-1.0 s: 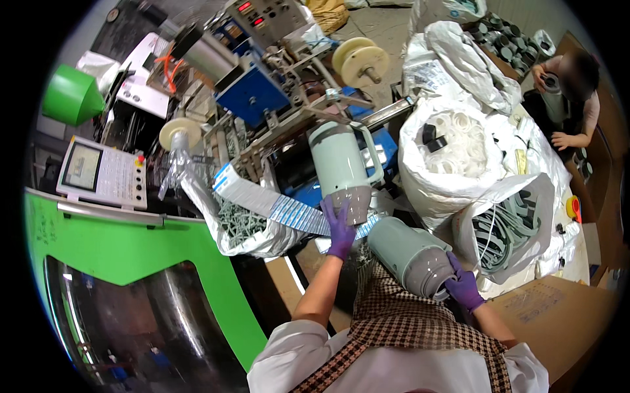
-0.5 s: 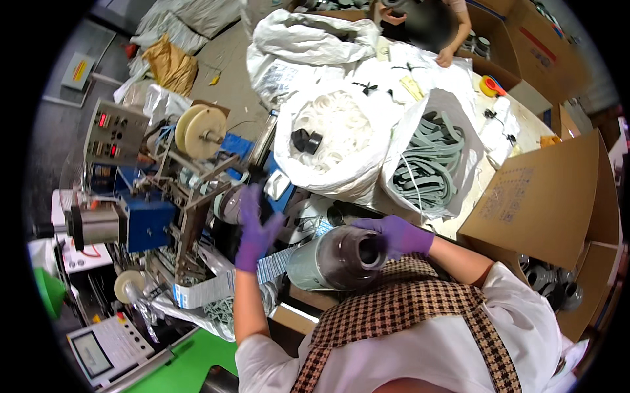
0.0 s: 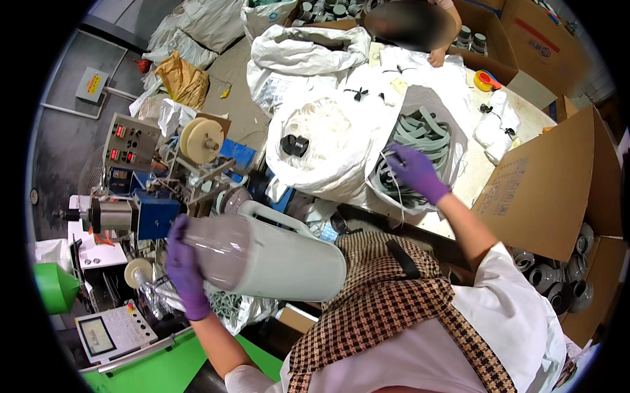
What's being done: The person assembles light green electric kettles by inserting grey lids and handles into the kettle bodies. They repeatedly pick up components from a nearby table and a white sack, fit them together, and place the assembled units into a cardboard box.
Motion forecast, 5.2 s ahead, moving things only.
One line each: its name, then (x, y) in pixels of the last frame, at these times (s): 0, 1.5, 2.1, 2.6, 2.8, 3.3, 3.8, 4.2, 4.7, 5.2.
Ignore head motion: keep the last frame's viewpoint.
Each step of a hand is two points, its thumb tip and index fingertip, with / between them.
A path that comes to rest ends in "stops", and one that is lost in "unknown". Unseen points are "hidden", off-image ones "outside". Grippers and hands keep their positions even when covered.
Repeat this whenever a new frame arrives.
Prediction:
light green kettle body with grey top: (266, 257) (335, 249) (301, 300) (268, 345) (275, 344) (287, 370) (322, 336) (369, 321) (355, 297) (304, 339)
light green arched carry handle: hidden (299, 161) (221, 175) (189, 267) (203, 274) (244, 336) (325, 376) (370, 346) (361, 302) (300, 339)
round grey kettle base cap: hidden hidden hidden hidden hidden hidden hidden hidden (479, 354) (367, 330)
left hand: (192, 241)/(190, 223) (267, 160)/(293, 153) (187, 256)/(231, 229) (183, 320)/(207, 285) (210, 322)/(210, 298) (249, 351)/(247, 346) (277, 326)/(304, 294) (365, 274)/(379, 263) (256, 297)/(267, 279) (242, 347)/(243, 339)
right hand: (387, 164)/(387, 152) (338, 256)/(318, 238) (302, 215)/(288, 183) (245, 301)/(234, 258) (268, 295)/(262, 258) (314, 371)/(297, 335) outside (483, 315)/(482, 315) (490, 366)/(504, 335) (382, 348)/(372, 325)

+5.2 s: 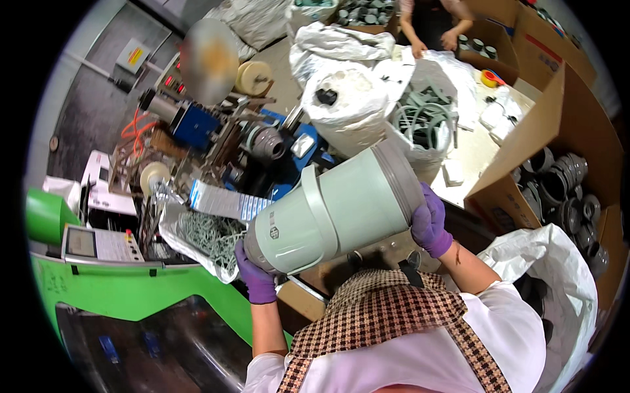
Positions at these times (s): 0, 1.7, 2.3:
light green kettle body with grey top: (325, 212) (404, 59) hidden
light green arched carry handle: (320, 211) (380, 76) hidden
round grey kettle base cap: (401, 180) (403, 111) hidden
green sliding machine door with window: (143, 324) (143, 324) outside
left hand: (242, 241)/(247, 233) (113, 274)/(111, 270) (139, 323)/(142, 325)
right hand: (416, 204)/(405, 181) (402, 117)/(409, 103) (221, 191)/(219, 195)

